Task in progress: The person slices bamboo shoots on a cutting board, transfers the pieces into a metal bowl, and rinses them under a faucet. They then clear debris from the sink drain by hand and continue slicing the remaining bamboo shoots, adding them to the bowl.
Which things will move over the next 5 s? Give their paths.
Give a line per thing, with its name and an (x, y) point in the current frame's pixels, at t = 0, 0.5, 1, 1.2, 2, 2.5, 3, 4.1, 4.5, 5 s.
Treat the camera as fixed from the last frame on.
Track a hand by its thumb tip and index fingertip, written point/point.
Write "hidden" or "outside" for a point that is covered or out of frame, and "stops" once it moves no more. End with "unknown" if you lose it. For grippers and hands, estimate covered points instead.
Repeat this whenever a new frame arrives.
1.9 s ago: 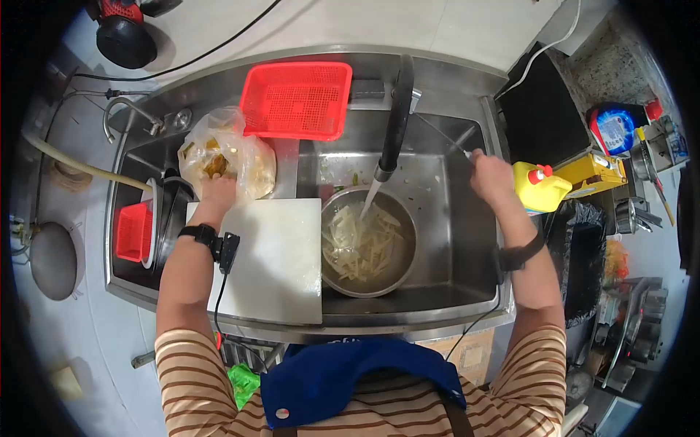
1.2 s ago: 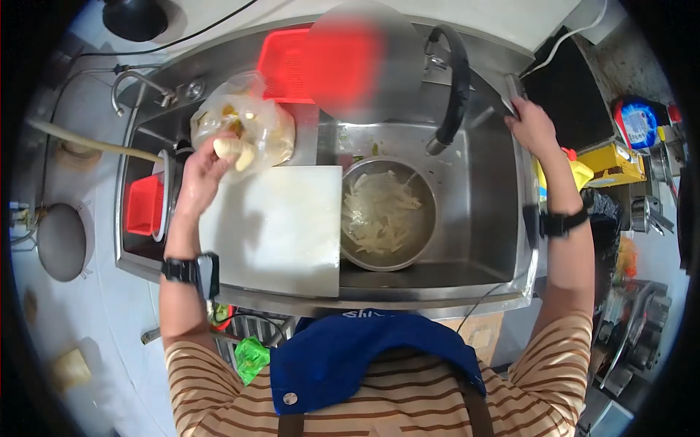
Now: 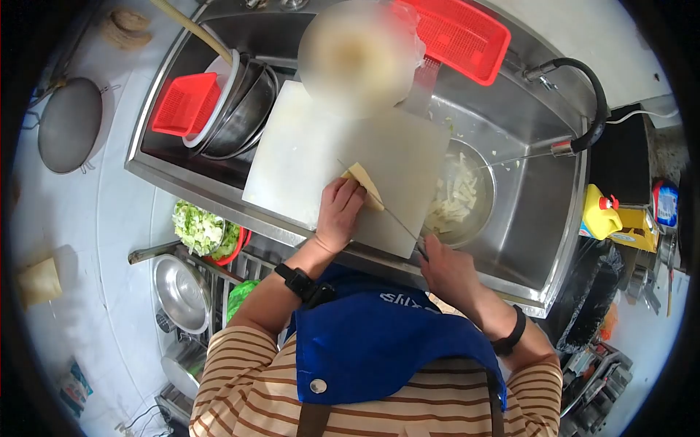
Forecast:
steel kitchen knife: (392, 215) (413, 187) (391, 204) (386, 203) (371, 199) (364, 190) (369, 187) (368, 187) (365, 185) (355, 189)
pale bamboo shoot: (362, 186) (372, 191) (361, 187) (352, 184) (344, 182) (341, 175) (348, 179) (353, 167) stops
left hand: (357, 203)/(365, 187) (366, 195)/(366, 167) (351, 190)/(344, 174) (351, 201)/(355, 189) (350, 198)/(353, 184) (351, 200)/(353, 186) (350, 199)/(351, 184) (342, 195)/(346, 180) (330, 191)/(337, 177) (331, 192)/(336, 177)
right hand: (421, 260)/(431, 247) (431, 242)/(441, 227) (419, 251)/(426, 236) (417, 251)/(422, 241) (411, 244)/(417, 238) (402, 233)/(409, 226) (404, 230)/(411, 224) (402, 230)/(412, 218) (392, 226)/(403, 215) (394, 227)/(400, 219)

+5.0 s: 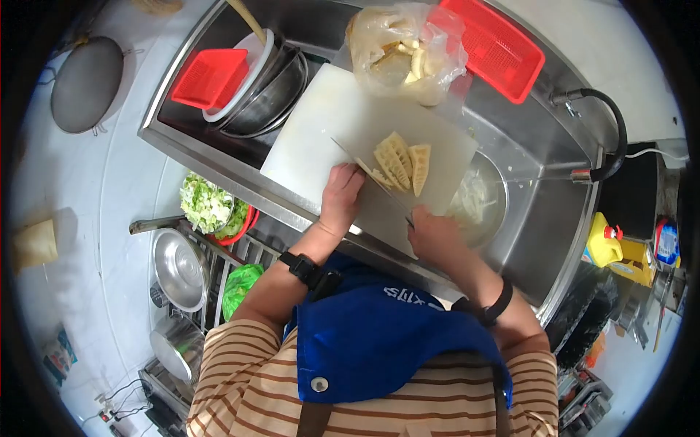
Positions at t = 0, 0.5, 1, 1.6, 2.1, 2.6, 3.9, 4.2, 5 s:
steel kitchen knife: (381, 186) (380, 187) (479, 193) (366, 182) (472, 218) (428, 200) (415, 192) (419, 186) (412, 190)
pale bamboo shoot: (386, 164) (393, 163) (393, 163) (405, 165) hidden hidden hidden hidden hidden
bamboo shoot half: (420, 167) (420, 167) (424, 170) (307, 137) (407, 180) (405, 176) (407, 178) (404, 178) (413, 176)
left hand: (356, 185)/(364, 171) (352, 183)/(361, 172) (425, 164)/(425, 148) (317, 138)/(308, 130) (407, 198)/(413, 183) (405, 199)/(417, 189) (404, 202)/(413, 190) stops
right hand: (415, 228)/(421, 221) (408, 229)/(417, 221) (475, 244)/(487, 240) (382, 226)/(390, 220) (459, 251)/(466, 252) (443, 249)/(454, 242) (439, 234)/(450, 229) (436, 233)/(448, 226) (434, 234)/(445, 226)

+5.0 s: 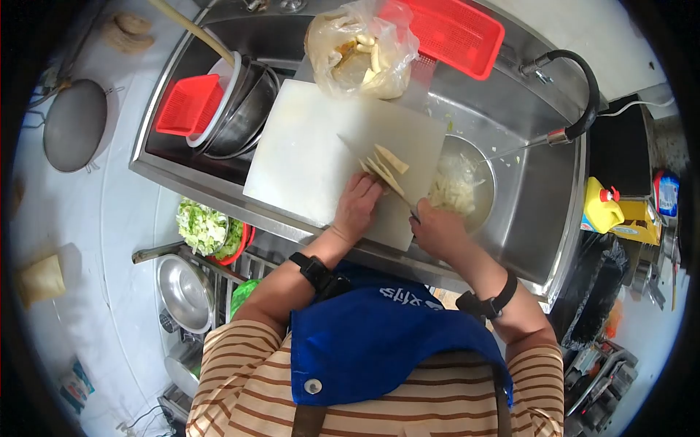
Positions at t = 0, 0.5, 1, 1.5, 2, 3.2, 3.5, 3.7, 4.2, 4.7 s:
steel kitchen knife: (386, 182) (391, 192) (392, 194) (392, 203) (456, 190) (506, 154) (512, 161) (517, 156) (513, 196) (385, 186)
pale bamboo shoot: hidden hidden hidden hidden hidden (345, 154) (344, 173) (342, 172) (337, 173) (339, 160)
left hand: (375, 196)/(384, 183) (374, 198)/(384, 186) (374, 200)/(382, 186) (356, 192)/(358, 183) (351, 94)/(351, 84) (344, 161)/(342, 142) (343, 181)/(340, 165) (342, 179)/(337, 161) (335, 189)/(323, 147) (325, 179)/(327, 166)
right hand: (415, 223)/(425, 213) (416, 236)/(429, 228) (419, 237)/(432, 227) (410, 240)/(422, 233) (451, 236)/(458, 233) (521, 169)/(520, 168) (535, 168)/(534, 167) (543, 167)/(542, 164) (540, 220)/(540, 209) (417, 227)/(427, 215)

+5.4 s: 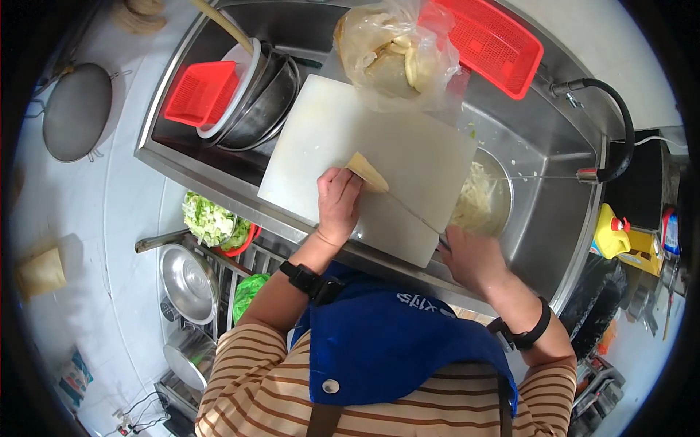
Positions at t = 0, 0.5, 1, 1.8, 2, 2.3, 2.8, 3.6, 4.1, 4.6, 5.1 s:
steel kitchen knife: (405, 206) (383, 184) (420, 202) (394, 200) (390, 200) (390, 203) (383, 194) (387, 202) (379, 193) (413, 193) (398, 218)
pale bamboo shoot: (366, 174) (368, 177) (379, 195) (379, 195) (380, 193) (378, 189) (382, 187) (381, 185) (381, 183) (391, 178) (388, 181)
left hand: (357, 188)/(362, 176) (358, 187)/(357, 171) (374, 201)/(372, 178) (376, 209)/(383, 190) (376, 208)/(382, 191) (376, 208)/(380, 192) (376, 207)/(381, 191) (372, 208)/(376, 192) (369, 207)/(374, 191) (377, 200)/(373, 185) (363, 217)/(373, 204)
right hand: (443, 248)/(456, 240) (425, 225)/(433, 217) (442, 249)/(455, 240) (432, 244)/(438, 236) (430, 246)/(434, 239) (431, 246)/(436, 239) (423, 238)/(429, 231) (426, 245)/(435, 237) (418, 236)/(426, 229) (438, 241)/(450, 232) (431, 261)/(440, 251)

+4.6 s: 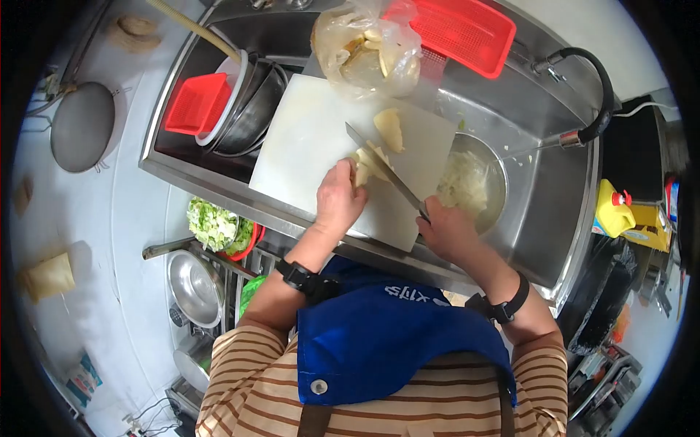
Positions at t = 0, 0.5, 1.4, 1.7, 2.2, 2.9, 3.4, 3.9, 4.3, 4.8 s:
steel kitchen knife: (392, 177) (379, 202) (361, 199) (363, 193) (369, 207) (395, 194) (357, 206) (465, 208) (406, 189) (390, 184)
pale bamboo shoot: (370, 165) (366, 168) (359, 173) (361, 171) (361, 172) (358, 179) (372, 171) hidden hidden hidden
bamboo shoot half: (389, 128) (389, 128) (389, 128) (389, 128) (389, 128) (389, 128) (394, 136) (387, 151) (379, 176) (382, 175)
left hand: (358, 187)/(353, 173) (346, 205)/(353, 190) (346, 207)/(352, 192) (338, 205)/(347, 192) (338, 204)/(348, 192) (333, 198)/(339, 187) (382, 128)/(399, 126) (368, 157)/(382, 143) (373, 196)/(383, 180) (376, 193)/(383, 176)
right hand: (421, 223)/(432, 213) (416, 243)/(425, 232) (392, 243)/(402, 235) (391, 235)/(403, 227) (404, 255)/(415, 245) (397, 238)/(409, 228) (370, 242)/(380, 233) (453, 247)/(465, 244) (429, 245)/(439, 233) (426, 234)/(430, 224)

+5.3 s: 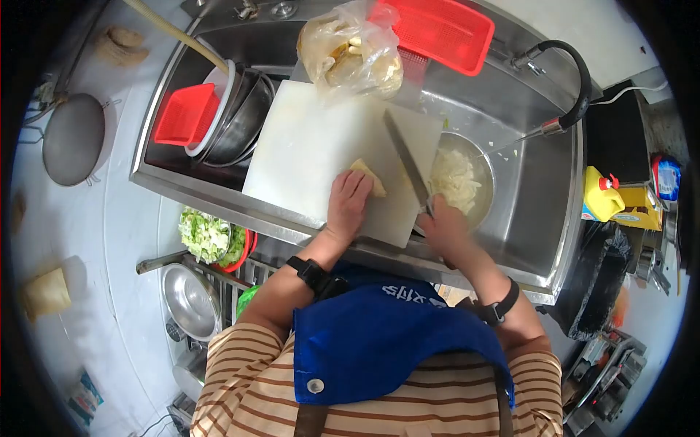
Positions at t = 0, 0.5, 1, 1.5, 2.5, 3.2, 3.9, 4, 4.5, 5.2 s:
steel kitchen knife: (410, 166) (379, 180) (379, 179) (375, 182) (368, 179) (361, 189) (476, 194) (484, 200) (524, 230) (409, 203)
bamboo shoot half: (369, 178) (369, 175) (371, 174) (371, 173) (375, 171) (383, 168) (477, 191) (479, 193) hidden hidden
left hand: (366, 192)/(371, 177) (364, 192)/(370, 176) (363, 192)/(369, 177) (362, 191)/(369, 176) (351, 192)/(358, 177) (331, 185)/(330, 176) (466, 237)/(484, 208) (491, 258)/(508, 221) (470, 202)/(478, 175) (377, 73)/(377, 63)
right hand: (422, 220)/(431, 212) (411, 229)/(416, 222) (409, 224)/(416, 217) (407, 223)/(415, 213) (397, 217)/(407, 209) (389, 228)/(400, 219) (498, 235)/(501, 228) (507, 233)/(511, 227) (551, 265)/(553, 254) (434, 246)/(440, 228)

